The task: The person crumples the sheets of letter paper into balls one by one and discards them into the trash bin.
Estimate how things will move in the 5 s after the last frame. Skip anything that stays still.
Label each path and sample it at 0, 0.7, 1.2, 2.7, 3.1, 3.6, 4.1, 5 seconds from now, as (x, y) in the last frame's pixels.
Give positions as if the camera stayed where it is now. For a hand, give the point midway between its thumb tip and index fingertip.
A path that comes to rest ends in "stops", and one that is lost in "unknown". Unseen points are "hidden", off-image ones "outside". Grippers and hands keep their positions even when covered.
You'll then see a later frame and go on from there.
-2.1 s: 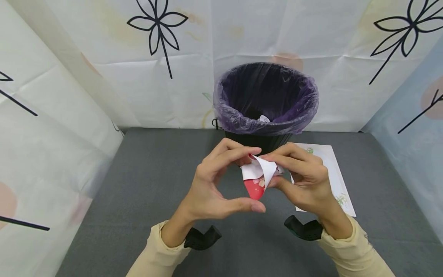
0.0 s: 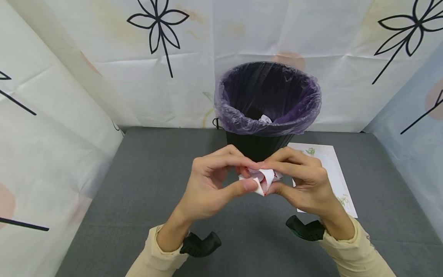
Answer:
red and white crumpled paper: (262, 179) (265, 177) (267, 170) (266, 174) (267, 164) (268, 165) (265, 166) (278, 77)
left hand: (255, 177) (264, 188) (266, 184) (265, 176) (262, 161) (262, 163) (263, 159) (270, 72)
right hand: (264, 182) (265, 176) (265, 168) (273, 176) (275, 163) (272, 164) (272, 167) (280, 81)

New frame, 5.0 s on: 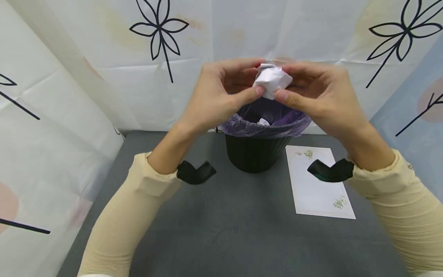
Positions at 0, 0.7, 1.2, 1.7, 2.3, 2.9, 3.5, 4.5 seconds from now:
red and white crumpled paper: (272, 80) (274, 45) (252, 119) stops
left hand: (266, 76) (269, 41) (260, 50) (248, 84) (237, 142) (246, 170) (272, 186) (299, 196)
right hand: (275, 84) (277, 47) (284, 53) (307, 83) (316, 145) (302, 172) (321, 171) (335, 174)

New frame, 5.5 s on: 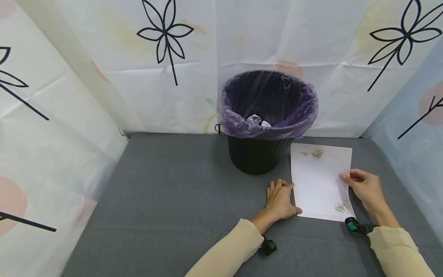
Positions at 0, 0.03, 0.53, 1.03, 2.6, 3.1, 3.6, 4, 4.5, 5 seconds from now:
white floral letter paper: (321, 181) (322, 181) (330, 180) (329, 176) (278, 159) (285, 156) (282, 159) (279, 159) (282, 159) (275, 157)
left hand: (299, 197) (298, 197) (298, 190) (285, 180) (218, 154) (218, 152) (224, 153) (225, 153) (227, 148) (246, 160)
right hand: (343, 176) (343, 176) (353, 174) (356, 174) (334, 164) unknown

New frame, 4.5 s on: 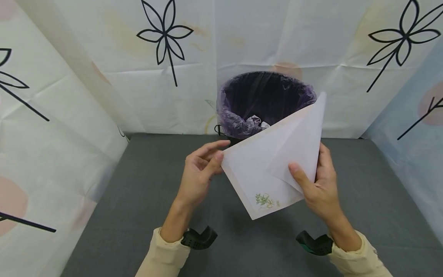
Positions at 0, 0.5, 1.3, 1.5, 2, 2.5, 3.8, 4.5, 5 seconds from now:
white floral letter paper: (278, 159) (274, 159) (265, 155) (264, 156) (262, 157) (260, 160) (257, 162) (265, 165) (261, 168)
left hand: (226, 149) (245, 161) (258, 163) (260, 163) (262, 165) (263, 168) (260, 173) (252, 173) (248, 170)
right hand: (297, 152) (290, 150) (282, 147) (284, 147) (278, 149) (278, 149) (274, 159) (280, 162) (288, 166)

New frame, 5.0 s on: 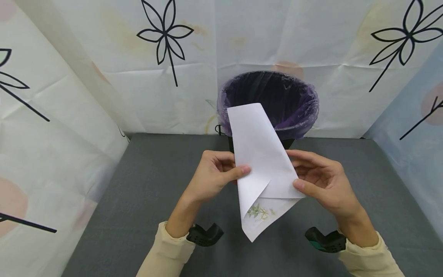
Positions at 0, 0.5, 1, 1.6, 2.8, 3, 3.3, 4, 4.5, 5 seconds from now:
white floral letter paper: (262, 169) (266, 170) (263, 172) (265, 176) (264, 172) (266, 173) (268, 171) (275, 161) (275, 152) (272, 150)
left hand: (249, 171) (250, 167) (252, 166) (251, 169) (253, 169) (254, 170) (256, 169) (262, 170) (264, 167) (260, 164)
right hand: (290, 167) (301, 170) (295, 167) (299, 184) (282, 165) (279, 166) (278, 166) (285, 159) stops

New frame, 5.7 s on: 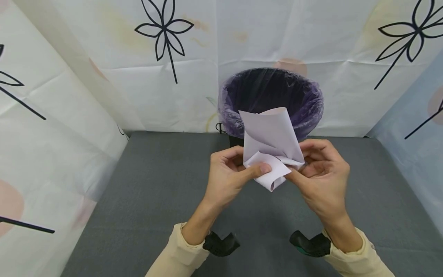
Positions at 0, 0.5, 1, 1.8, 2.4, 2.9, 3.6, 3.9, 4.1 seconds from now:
white floral letter paper: (271, 148) (265, 146) (266, 144) (271, 139) (270, 141) (264, 136) (269, 133) (264, 132) (268, 134)
left hand: (265, 162) (262, 157) (260, 159) (264, 157) (264, 154) (258, 149) (263, 151) (256, 146) (257, 149)
right hand: (288, 157) (287, 158) (278, 156) (283, 149) (279, 154) (274, 155) (276, 157) (280, 156) (284, 159)

